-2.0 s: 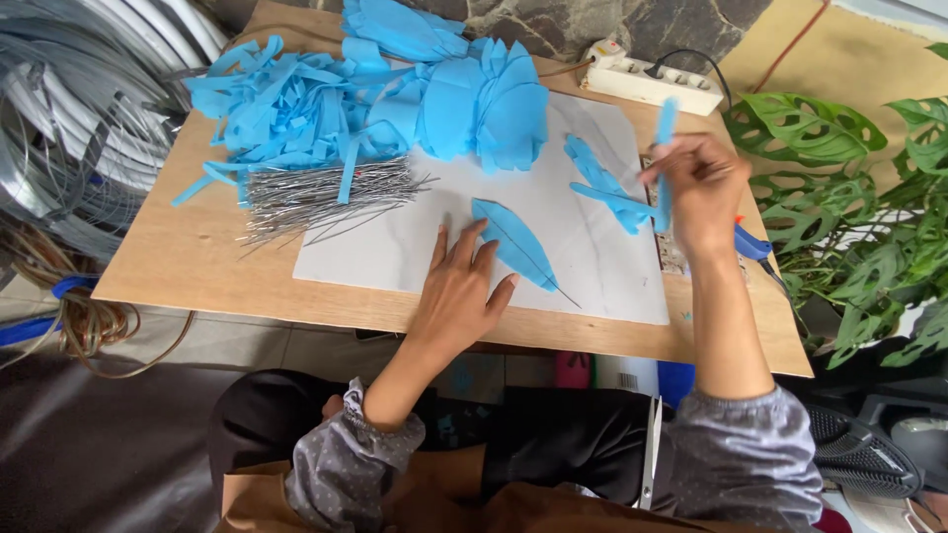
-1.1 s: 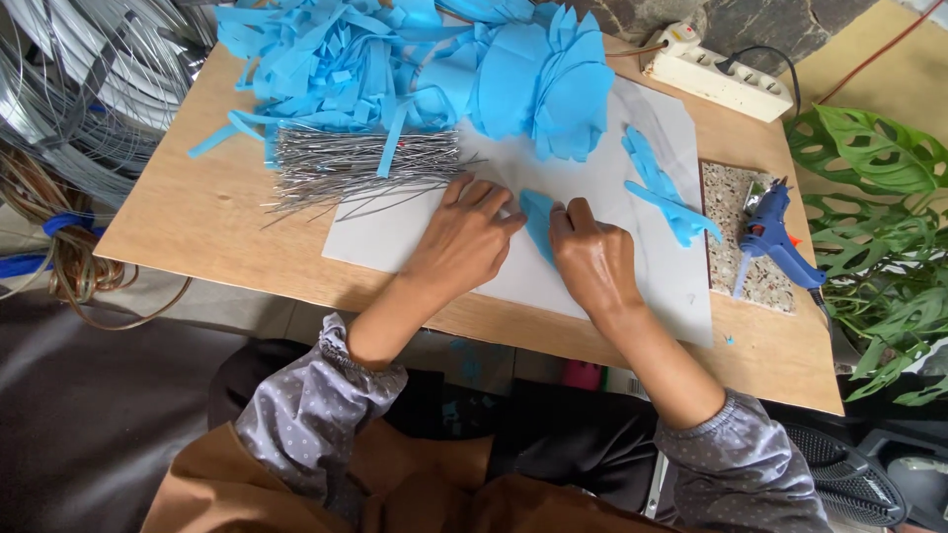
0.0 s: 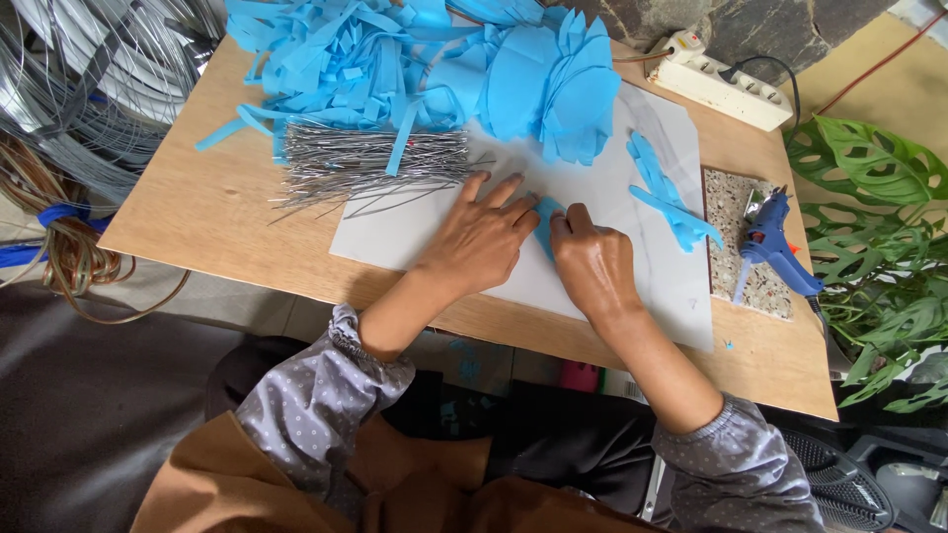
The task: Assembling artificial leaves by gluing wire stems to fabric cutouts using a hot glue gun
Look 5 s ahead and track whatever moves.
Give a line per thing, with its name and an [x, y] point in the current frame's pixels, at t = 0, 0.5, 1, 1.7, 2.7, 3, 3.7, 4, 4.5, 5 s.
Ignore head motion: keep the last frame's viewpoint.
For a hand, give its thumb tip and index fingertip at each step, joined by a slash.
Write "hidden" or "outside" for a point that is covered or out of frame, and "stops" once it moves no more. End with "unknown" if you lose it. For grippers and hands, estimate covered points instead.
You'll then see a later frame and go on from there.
narrow blue fabric strip: [547, 221] [562, 238] [563, 240] [563, 239] [566, 242] [564, 241] [568, 253] [572, 258] [568, 259] [565, 263]
left hand: [510, 239]/[530, 215] [512, 237]/[530, 216] [512, 234]/[536, 211] [510, 231]/[536, 216] [530, 246]/[550, 228] [533, 236]/[546, 227] [549, 269]/[560, 241] [563, 283]/[564, 235] [560, 285]/[560, 241] [563, 290]/[562, 245]
right hand: [567, 222]/[563, 216] [595, 245]/[576, 242] [607, 251]/[577, 249] [609, 257]/[568, 246] [597, 254]/[582, 244] [588, 265]/[568, 255] [584, 266]/[573, 254] [591, 268]/[588, 265] [580, 280]/[574, 285] [581, 279]/[578, 288]

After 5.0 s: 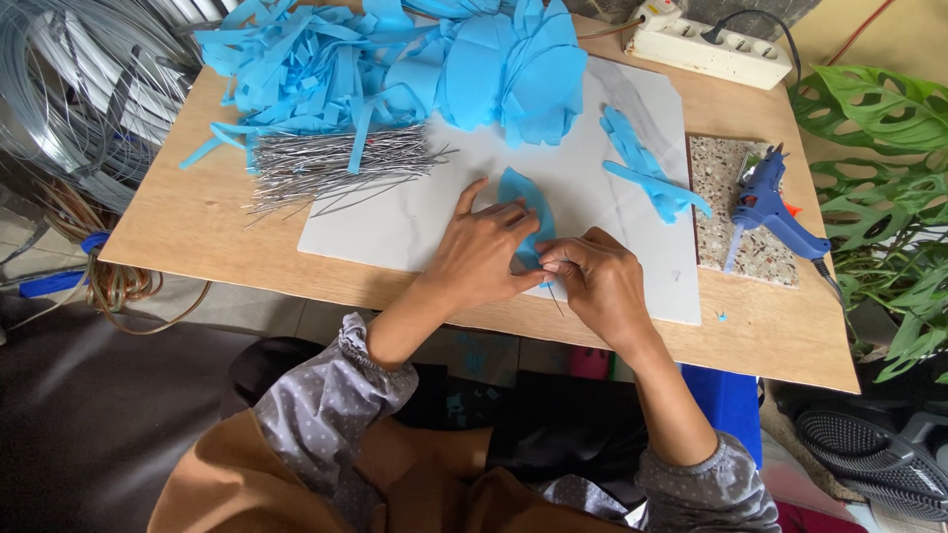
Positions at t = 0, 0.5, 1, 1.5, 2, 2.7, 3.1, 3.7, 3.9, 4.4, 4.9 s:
narrow blue fabric strip: [535, 244] [543, 240] [540, 221] [532, 212] [520, 201] [525, 205] [527, 206] stops
blue hot glue gun: [767, 201] [767, 201] [763, 189] [815, 186] [657, 238] [611, 236] [615, 238] [625, 249] [627, 251] [634, 255] [633, 263]
left hand: [541, 273]/[534, 227] [537, 268]/[529, 234] [538, 230]/[529, 226] [534, 211]/[518, 225] [517, 198]/[514, 213] [519, 204]/[532, 192] stops
right hand: [547, 258]/[545, 267] [547, 257]/[542, 260] [766, 242]/[803, 188] [808, 219]/[844, 193] [650, 262]/[662, 286] [601, 256]/[638, 280] [601, 261]/[644, 281] [618, 274]/[659, 295] [616, 275]/[660, 296] [622, 279]/[667, 301] [622, 290]/[669, 311]

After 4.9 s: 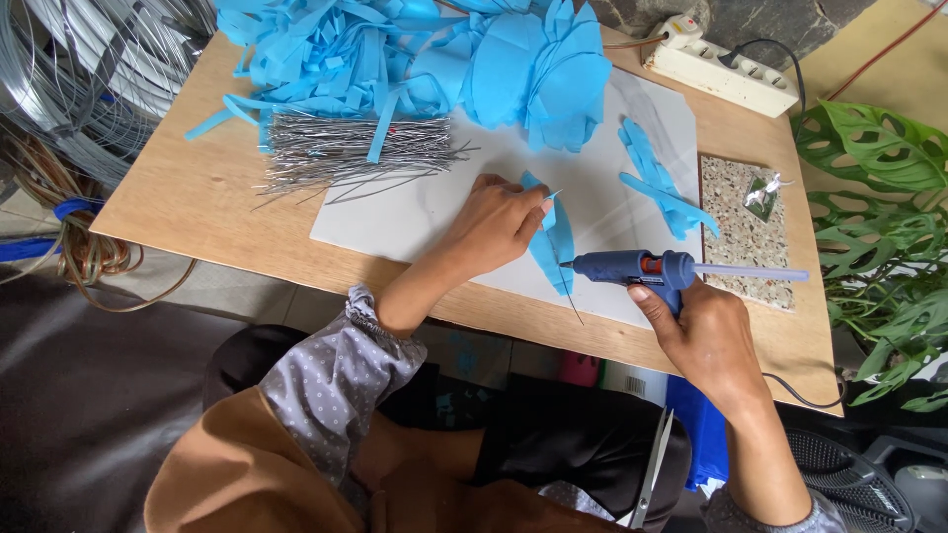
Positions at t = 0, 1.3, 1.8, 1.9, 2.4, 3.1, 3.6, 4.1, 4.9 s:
blue hot glue gun: [646, 271] [652, 282] [650, 287] [650, 288] [653, 292] [653, 294] [654, 298] [737, 274] [762, 215]
right hand: [637, 297]/[679, 320] [645, 310]/[686, 333] [646, 311]/[684, 338] [648, 311]/[684, 338] [647, 316]/[683, 341] [650, 317]/[684, 342] [651, 323]/[687, 352] [740, 303]/[757, 272] [780, 257]/[798, 206]

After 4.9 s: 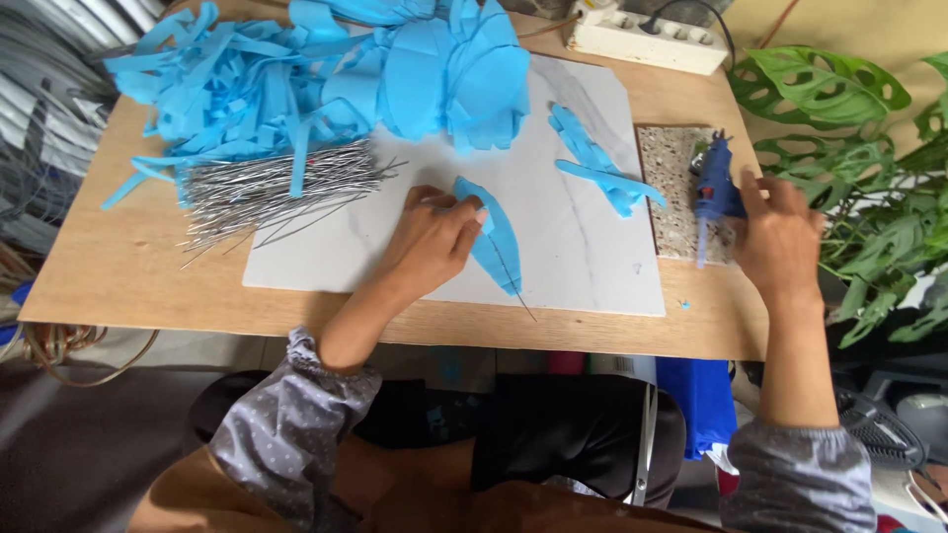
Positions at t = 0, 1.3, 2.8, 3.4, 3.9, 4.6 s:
blue fabric leaf with wire stem: [493, 237] [485, 232] [479, 229] [482, 240] [560, 330] [590, 299]
narrow blue fabric strip: [484, 218] [490, 245] [484, 242] [485, 244] hidden hidden
left hand: [473, 219]/[476, 220] [460, 243]/[483, 245] [463, 294]/[502, 283] [480, 312]/[506, 294] [565, 332]/[562, 331] [581, 310]/[575, 313]
right hand: [738, 224]/[745, 171] [519, 272]/[513, 277] [516, 288]/[511, 294] [523, 299]/[515, 303] [600, 344]/[580, 332] [656, 249]/[659, 249]

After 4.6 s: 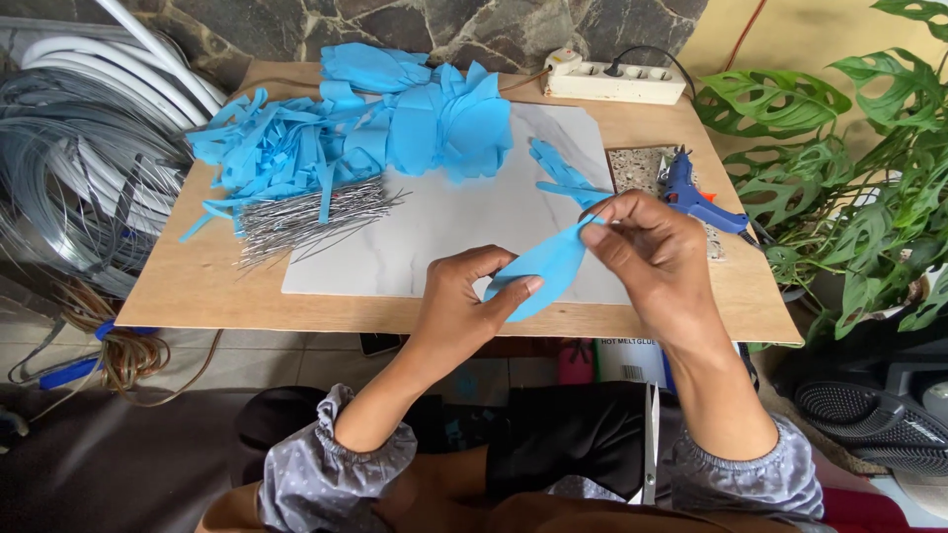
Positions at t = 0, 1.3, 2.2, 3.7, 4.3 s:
blue fabric leaf with wire stem: [539, 274] [500, 386] [509, 378] [493, 385] [473, 383]
black-handled scissors: [650, 466] [650, 466] [650, 466] [648, 492] [591, 470]
left hand: [533, 283]/[528, 286] [517, 392]/[512, 377] [519, 376]/[526, 374] [507, 384]/[504, 377] [478, 384]/[474, 379]
right hand: [585, 231]/[587, 231] [521, 363]/[522, 359] [539, 362]/[540, 385] [640, 528]/[668, 509] outside/[609, 477]

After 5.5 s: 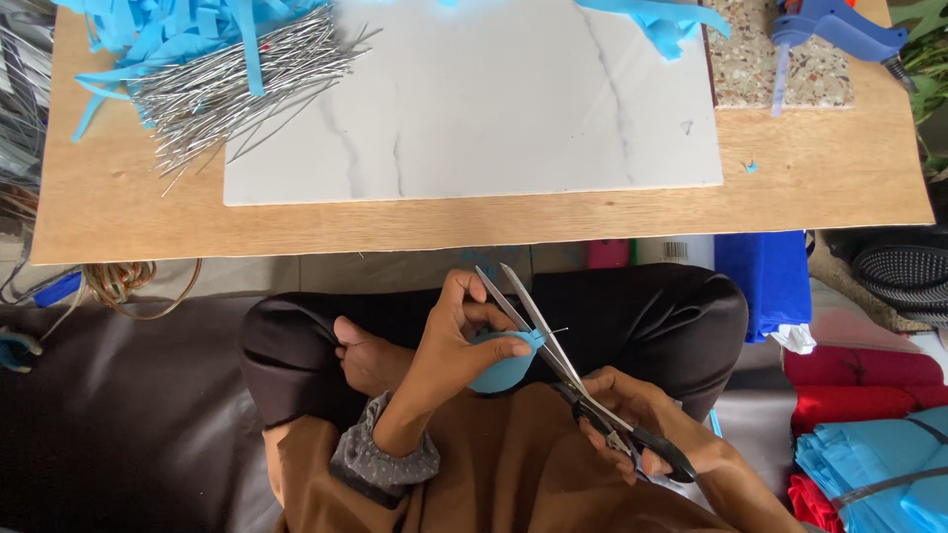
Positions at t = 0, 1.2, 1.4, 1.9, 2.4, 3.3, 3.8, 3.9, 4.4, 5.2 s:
blue fabric leaf with wire stem: [504, 363] [507, 361] [507, 361] [488, 348] [513, 339] [140, 298] [410, 453] [406, 443] hidden hidden
black-handled scissors: [584, 397] [589, 391] [591, 393] [675, 414] [695, 387] [631, 425] [631, 425] [631, 425] hidden hidden
left hand: [520, 351]/[481, 300] [534, 360]/[503, 261] [534, 359]/[502, 262] [497, 312]/[498, 293] [502, 296]/[502, 284] [34, 293]/[35, 313] [453, 397]/[466, 333] [444, 419]/[459, 326] [368, 300]/[449, 290] [473, 270]/[472, 257]
right hand: [645, 466]/[575, 402] [659, 456]/[577, 402] [659, 462]/[578, 402] [692, 478]/[663, 399] [669, 433]/[703, 383] [553, 377]/[558, 388] [484, 405]/[440, 388] [495, 399]/[454, 381] outside outside

